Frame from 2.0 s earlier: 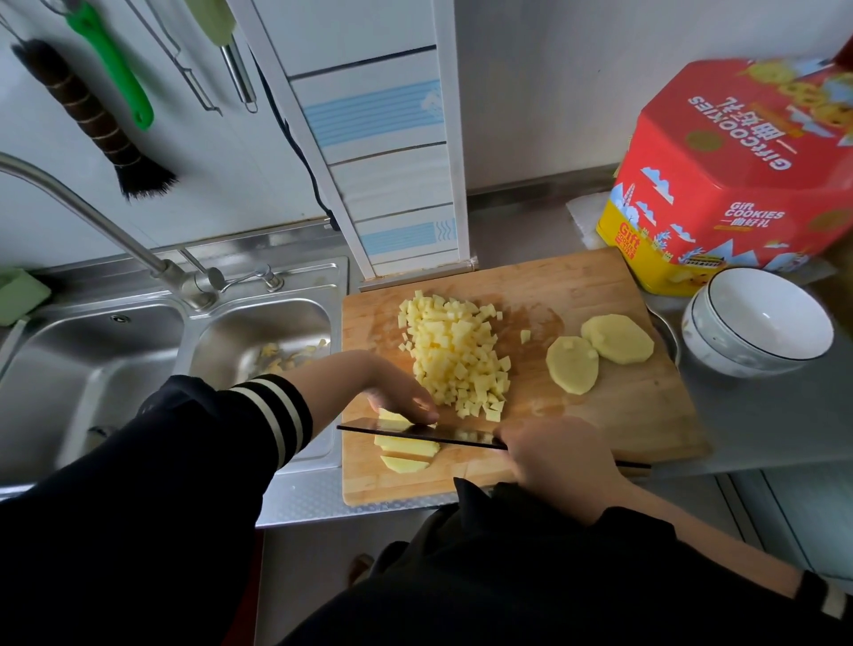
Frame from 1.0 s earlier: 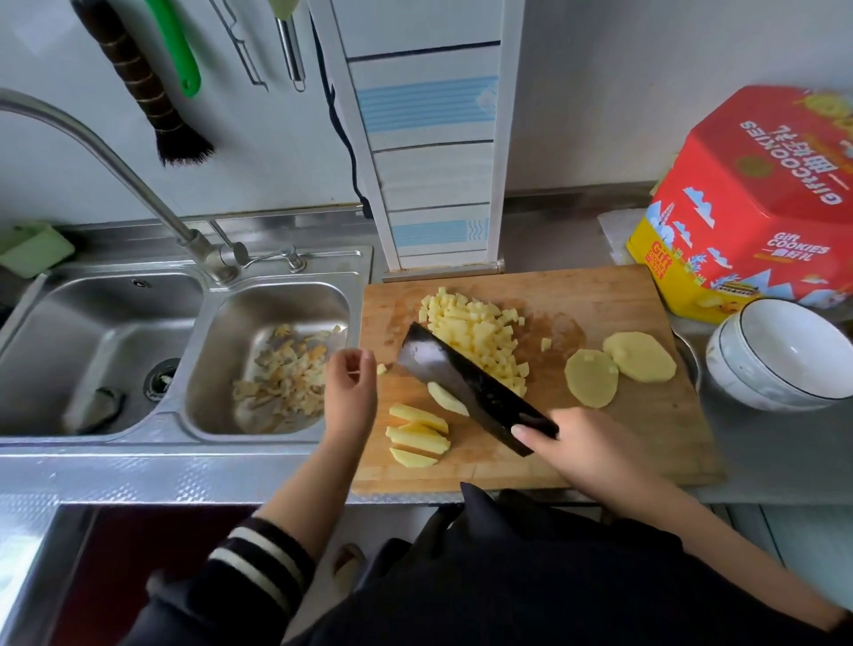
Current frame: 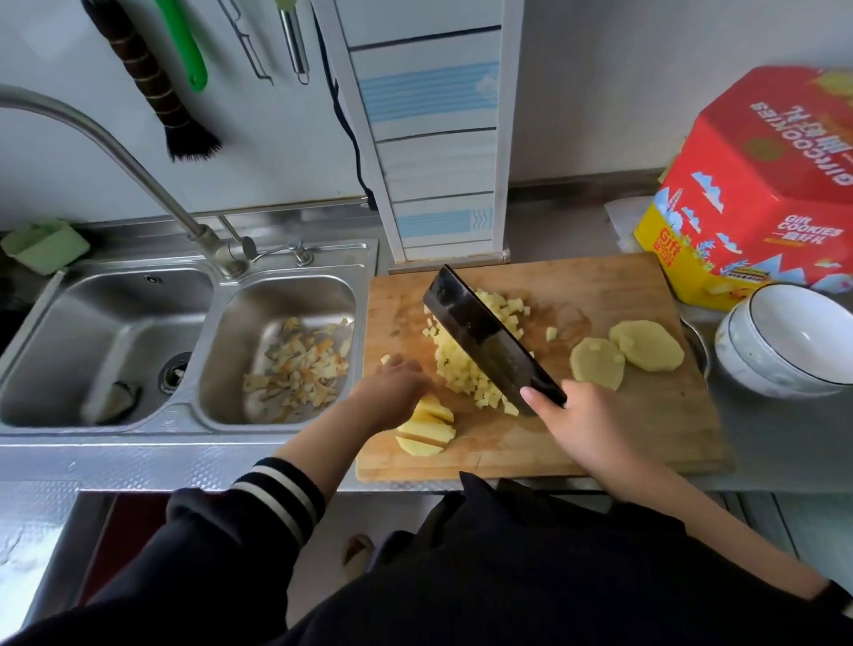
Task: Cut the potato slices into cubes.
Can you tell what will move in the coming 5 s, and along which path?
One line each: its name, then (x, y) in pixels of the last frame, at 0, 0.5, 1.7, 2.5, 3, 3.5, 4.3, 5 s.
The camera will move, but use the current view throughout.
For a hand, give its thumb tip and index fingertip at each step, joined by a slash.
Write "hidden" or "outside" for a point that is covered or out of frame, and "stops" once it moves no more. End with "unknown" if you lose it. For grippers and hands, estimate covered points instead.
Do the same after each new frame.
black cleaver: (497, 344) (503, 357) (456, 373) (441, 385) (440, 388) (449, 383) (438, 395) (440, 400)
bunch of potato strips: (426, 426) (430, 428) (431, 412) stops
left hand: (425, 391)/(436, 387) (422, 449)/(450, 391) (437, 400)/(408, 372) (437, 424)/(423, 409) (435, 425)/(425, 416) (434, 431)/(423, 414) (426, 429)/(412, 416) (424, 428)/(416, 420)
right hand: (524, 386)/(547, 418) (533, 402)/(546, 427) (488, 396)/(513, 420) (482, 406)/(503, 426) (485, 407)/(508, 425) (486, 407)/(508, 425) (482, 417)/(504, 435) (485, 422)/(503, 441)

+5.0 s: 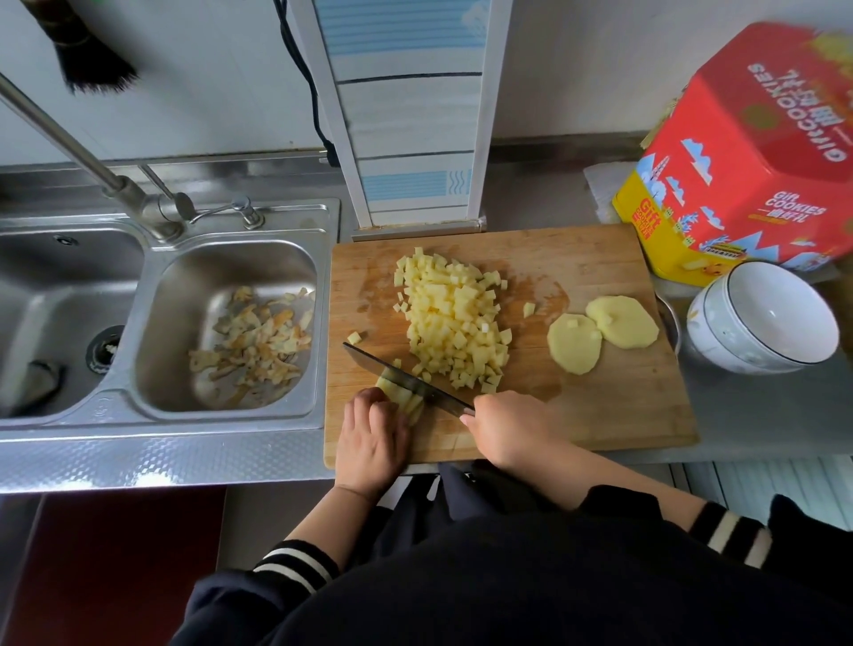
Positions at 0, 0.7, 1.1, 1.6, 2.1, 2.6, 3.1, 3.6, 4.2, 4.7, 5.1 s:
black cleaver: (416, 385) (413, 393) (407, 393) (419, 388) (430, 370) (401, 397) (405, 394) (404, 389) (395, 399) (409, 390) (390, 402)
bunch of potato strips: (401, 396) (398, 402) (398, 404) (396, 406) (396, 406) (398, 406) (397, 408) (392, 414) (393, 413) (389, 415) (387, 418)
left hand: (398, 413)/(390, 405) (399, 418)/(390, 405) (397, 419)/(389, 405) (396, 418)/(390, 406) (398, 419)/(391, 407) (395, 416)/(389, 405) (392, 415)/(388, 402) (391, 421)/(384, 418) (391, 420)/(384, 417) (390, 422)/(385, 416) (386, 427)/(376, 422)
right hand: (465, 407)/(483, 426) (463, 418)/(487, 436) (464, 413)/(482, 429) (467, 415)/(486, 430) (479, 405)/(491, 420) (479, 427)/(481, 439) (475, 425)/(479, 438) (461, 421)/(475, 435) (475, 433)/(473, 445) (456, 424)/(472, 436) (450, 435)/(463, 445)

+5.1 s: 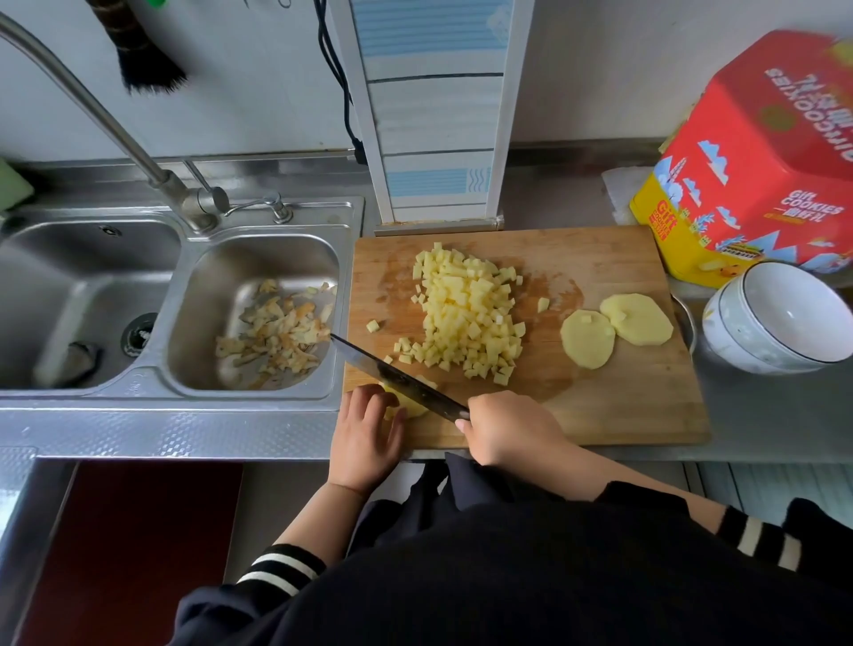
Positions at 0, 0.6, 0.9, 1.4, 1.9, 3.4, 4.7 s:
black cleaver: (405, 382) (408, 389) (413, 388) (424, 377) (406, 391) (399, 389) (395, 392)
bunch of potato strips: (401, 401) (404, 404) (404, 404) (399, 408) (397, 408) (381, 400) (387, 407)
left hand: (400, 409)/(390, 405) (397, 408)/(391, 403) (397, 406)/(392, 401) (400, 405)/(389, 399) (396, 412)/(387, 409) (386, 412)/(357, 394) (376, 414)/(368, 410)
right hand: (461, 416)/(473, 428) (478, 428)/(479, 441) (469, 422)/(482, 436) (468, 412)/(484, 424) (457, 426)/(471, 435) (459, 427)/(466, 441) (445, 424)/(461, 436)

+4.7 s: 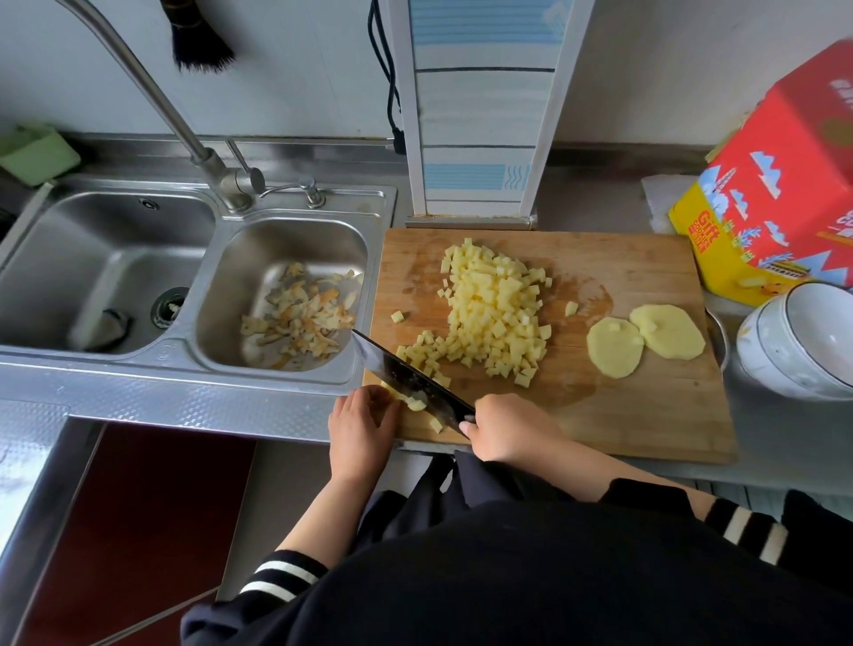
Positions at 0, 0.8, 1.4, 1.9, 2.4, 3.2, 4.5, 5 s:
black cleaver: (417, 384) (416, 385) (443, 369) (465, 353) (467, 353) (498, 315) (462, 349) (447, 362)
bunch of potato strips: (407, 398) (416, 405) (436, 385) hidden hidden hidden hidden hidden
left hand: (395, 404)/(387, 399) (441, 431)/(385, 392) (440, 401)/(402, 364) (300, 396)/(304, 372) (312, 379)/(307, 359) (473, 364)/(466, 346) (353, 321)/(362, 315) (347, 320)/(360, 312)
right hand: (465, 420)/(479, 434) (468, 423)/(487, 440) (488, 405)/(503, 424) (505, 387)/(520, 406) (504, 390)/(519, 405) (519, 366)/(535, 389) (493, 388)/(516, 407) (484, 396)/(506, 415)

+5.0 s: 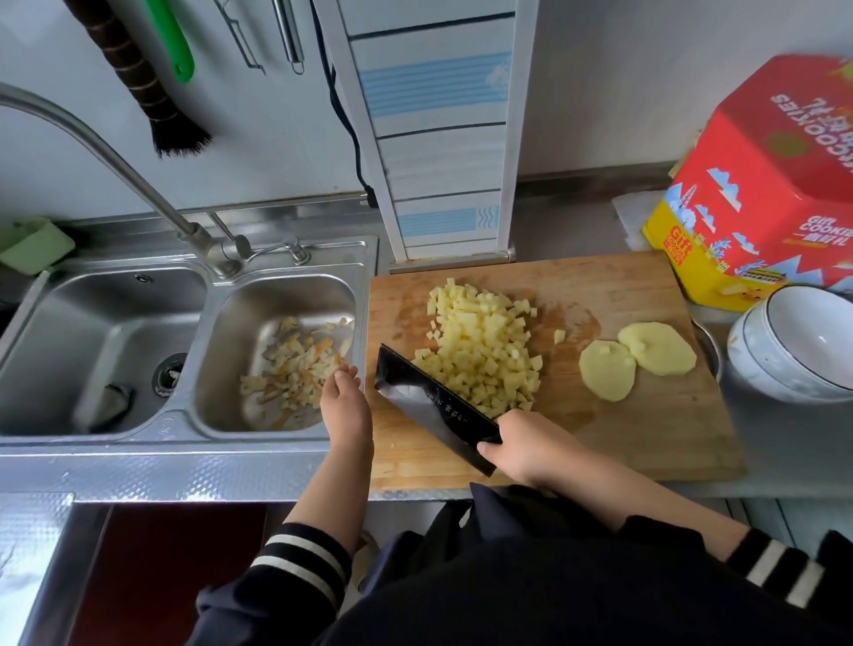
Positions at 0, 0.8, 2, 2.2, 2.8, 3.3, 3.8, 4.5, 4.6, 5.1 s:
black cleaver: (440, 409) (465, 354) (505, 360) (510, 367) (520, 380) (524, 394) (553, 379) (570, 373) (575, 363) (562, 374)
pile of diced potato: (480, 346) (492, 325) (486, 336) stops
left hand: (339, 376)/(351, 365) (393, 338)/(397, 339) (367, 301)/(364, 290) (448, 338)/(447, 334) (500, 350)/(510, 345) (513, 366)/(530, 359) (527, 378)/(532, 373) (447, 302)/(452, 297) (435, 350)/(437, 340) (451, 411)/(455, 400)
right hand: (480, 439)/(504, 457) (495, 380)/(520, 397) (561, 361)/(558, 333) (560, 378)/(569, 353) (566, 393)/(580, 366) (571, 403)/(583, 378) (587, 395)/(605, 370) (618, 394)/(628, 369) (620, 392)/(635, 371) (597, 405)/(619, 391)

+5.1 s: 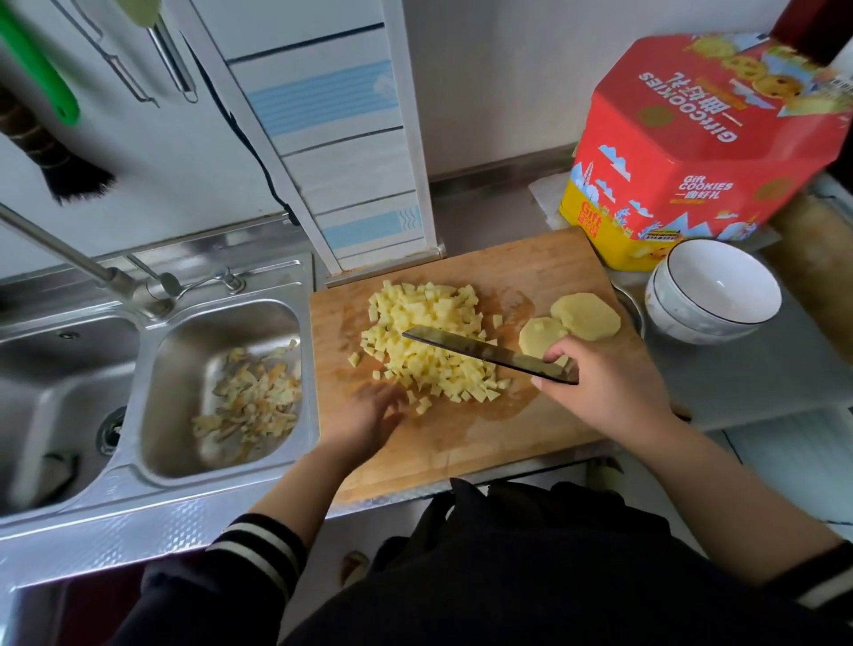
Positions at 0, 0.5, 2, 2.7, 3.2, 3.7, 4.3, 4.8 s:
black cleaver: (496, 354) (527, 339) (672, 340) (695, 342) (693, 330) (660, 327) (640, 331) (601, 285)
large oval potato slice: (586, 316) (586, 316) (601, 312) (603, 316) (571, 289) (554, 347) (550, 348) (536, 321)
left hand: (404, 410)/(407, 399) (412, 426)/(409, 425) (579, 321)/(586, 282) (591, 343)/(605, 291) (567, 314)/(557, 263) (519, 363)/(576, 329) (528, 384)/(563, 328) (527, 315)/(540, 297)
right hand: (531, 377)/(548, 361) (558, 369)/(575, 361) (701, 393)/(706, 397) (721, 393)/(725, 397) (713, 385)/(717, 387) (687, 385)/(693, 391) (667, 385)/(668, 390) (623, 353)/(622, 358)

